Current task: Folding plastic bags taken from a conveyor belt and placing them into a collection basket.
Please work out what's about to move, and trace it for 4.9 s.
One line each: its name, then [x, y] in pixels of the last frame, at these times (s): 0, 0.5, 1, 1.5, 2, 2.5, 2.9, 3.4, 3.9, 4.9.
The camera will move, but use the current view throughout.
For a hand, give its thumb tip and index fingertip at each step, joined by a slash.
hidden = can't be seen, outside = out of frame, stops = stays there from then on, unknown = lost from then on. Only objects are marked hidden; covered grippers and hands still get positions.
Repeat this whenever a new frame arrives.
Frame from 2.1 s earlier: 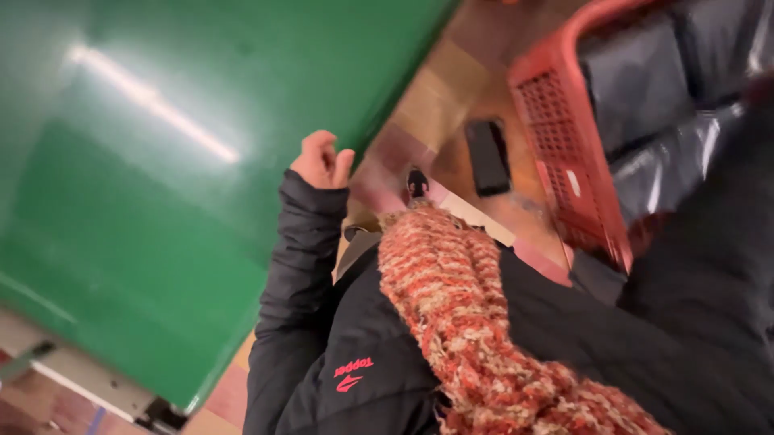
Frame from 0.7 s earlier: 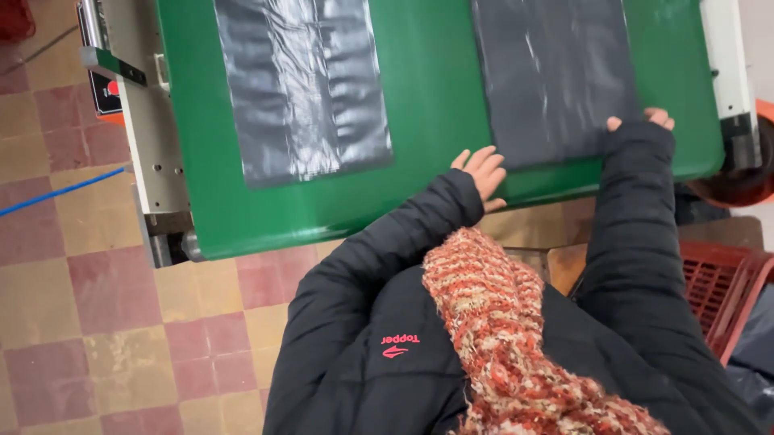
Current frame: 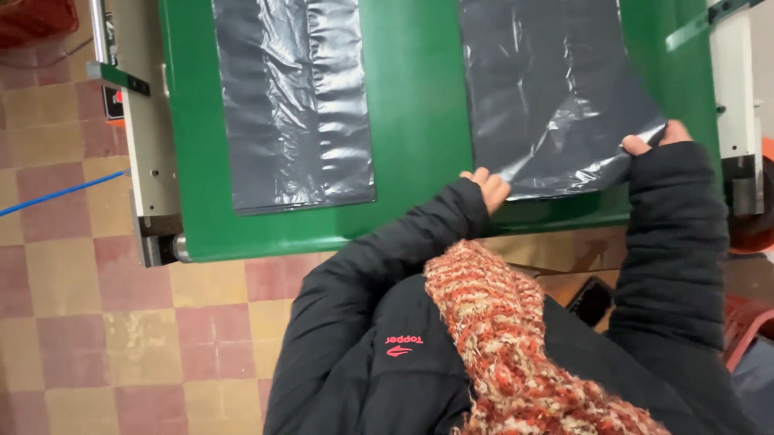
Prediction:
dark gray plastic bag: [550, 91] [507, 124] [501, 114] [500, 136] [503, 144] [518, 149] [529, 145] [534, 136] stops
dark gray plastic bag: [296, 97] [296, 97] [296, 97] [296, 97] [296, 97] [296, 97] [296, 97] [299, 100] [312, 107] [349, 89]
left hand: [497, 202]/[500, 191] [450, 98]/[450, 94] [440, 55]/[424, 47] [399, 93]/[448, 99] [439, 183]/[436, 144] [496, 139]/[486, 162] [504, 131]/[484, 123] [353, 213]/[337, 171] [299, 215]/[295, 202] [305, 61]/[327, 66]
right hand: [627, 143]/[644, 127] [632, 91]/[606, 97] [544, 56]/[562, 23] [566, 124]/[564, 118] [554, 179]/[548, 169] [506, 193]/[503, 173] [549, 165]/[547, 164] [399, 181]/[395, 151] [389, 196]/[391, 187] [379, 32]/[385, 18]

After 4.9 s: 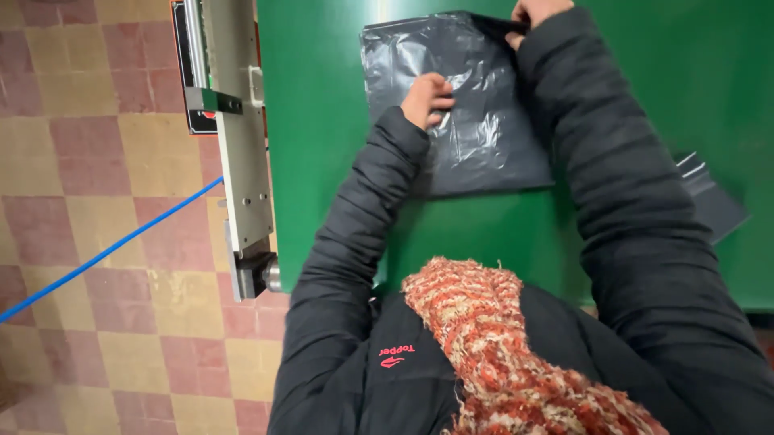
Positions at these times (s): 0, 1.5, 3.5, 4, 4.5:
dark gray plastic bag: [460, 109] [494, 169] hidden hidden hidden
left hand: [421, 80]/[437, 78] [473, 165]/[457, 155] [735, 305]/[763, 305] [729, 310]/[759, 316] [707, 284]/[681, 275]
right hand: [511, 45]/[524, 28] [508, 193]/[515, 180] unknown

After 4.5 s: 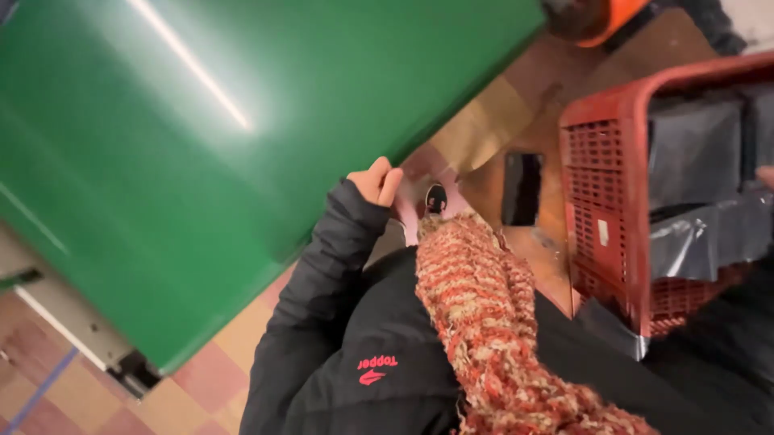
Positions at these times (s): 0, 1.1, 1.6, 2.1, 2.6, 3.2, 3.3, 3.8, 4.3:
dark gray plastic bag: hidden [452, 63] [414, 45] [421, 38] [407, 37] [413, 39] [411, 34] [449, 65] [435, 59]
left hand: [398, 169]/[386, 176] [464, 175]/[446, 124] [402, 146]/[402, 136] [360, 60]/[346, 60] [387, 62]/[392, 64] [388, 113]/[362, 95] [401, 127]/[382, 96] [439, 98]/[439, 105] [411, 101]/[389, 93]
right hand: [689, 160]/[711, 158] [557, 87]/[583, 51] [577, 56]/[563, 67] outside [429, 3]/outside [490, 61]/[480, 54] [474, 67]/[465, 59] [478, 111]/[476, 110] [504, 80]/[508, 71]

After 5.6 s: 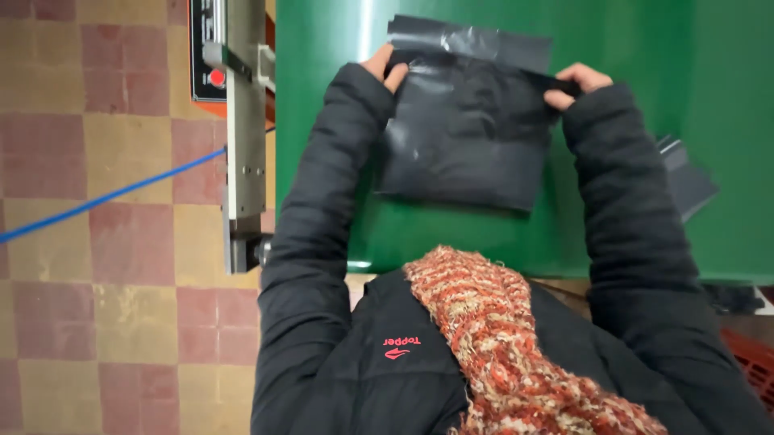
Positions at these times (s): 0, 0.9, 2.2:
dark gray plastic bag: [466, 121] [454, 136] [475, 169]
left hand: [405, 67]/[398, 52] [360, 79]/[409, 87] [449, 157]/[433, 142]
right hand: [545, 96]/[555, 82] [514, 138]/[511, 128] [478, 197]/[481, 187]

